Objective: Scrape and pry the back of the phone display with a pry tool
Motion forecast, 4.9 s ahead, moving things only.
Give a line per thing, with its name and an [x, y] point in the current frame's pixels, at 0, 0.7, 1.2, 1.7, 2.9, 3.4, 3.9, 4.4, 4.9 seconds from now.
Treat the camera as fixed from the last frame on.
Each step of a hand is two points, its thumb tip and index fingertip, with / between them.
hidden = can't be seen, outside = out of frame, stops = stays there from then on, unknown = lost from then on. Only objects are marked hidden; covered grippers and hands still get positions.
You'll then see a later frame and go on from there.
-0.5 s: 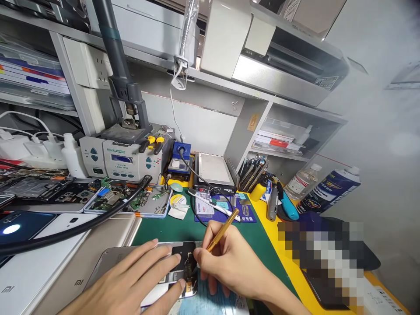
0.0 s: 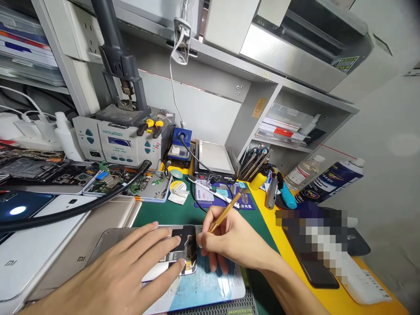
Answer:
gold-handled pry tool: [220, 220] [219, 224] [220, 226] [219, 227] [214, 219] [219, 208] [219, 200] [222, 198] [223, 208]
phone display panel: [164, 252] [164, 253] [162, 254] [162, 253] hidden hidden [172, 240] stops
right hand: [177, 252]/[204, 233] [184, 258]/[202, 234] [197, 256]/[203, 237] [179, 264]/[201, 239] [190, 259]/[194, 235] [197, 223]/[202, 218] [193, 198]/[198, 209] [196, 199]/[198, 208] [203, 228]/[203, 219]

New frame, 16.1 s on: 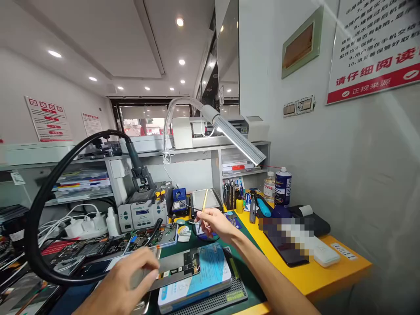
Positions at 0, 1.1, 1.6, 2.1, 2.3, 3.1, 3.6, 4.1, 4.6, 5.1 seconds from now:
gold-handled pry tool: [203, 209] [204, 226] [202, 224] [201, 224] [201, 224] [204, 218] [208, 230] [207, 230] [207, 226] [201, 225]
right hand: [189, 209]/[197, 223] [193, 239]/[200, 243] [187, 236]/[200, 241] [187, 235]/[200, 240] [187, 235]/[200, 241] [191, 220]/[200, 228] [187, 243]/[196, 238] [187, 242]/[196, 237] [190, 234]/[197, 232] [190, 237]/[199, 238]

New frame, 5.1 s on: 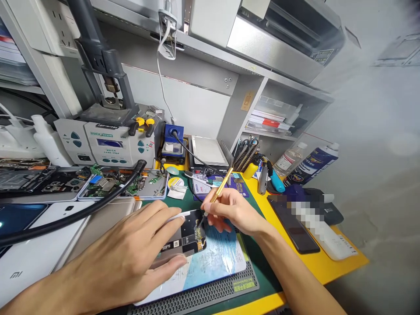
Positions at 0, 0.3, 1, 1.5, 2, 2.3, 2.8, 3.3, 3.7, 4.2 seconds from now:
right hand: [197, 212]/[207, 210] [202, 214]/[208, 212] [194, 221]/[207, 217] [193, 221]/[208, 216] [190, 228]/[207, 221] [192, 230]/[208, 221] [195, 221]/[208, 215] [197, 220]/[209, 215] stops

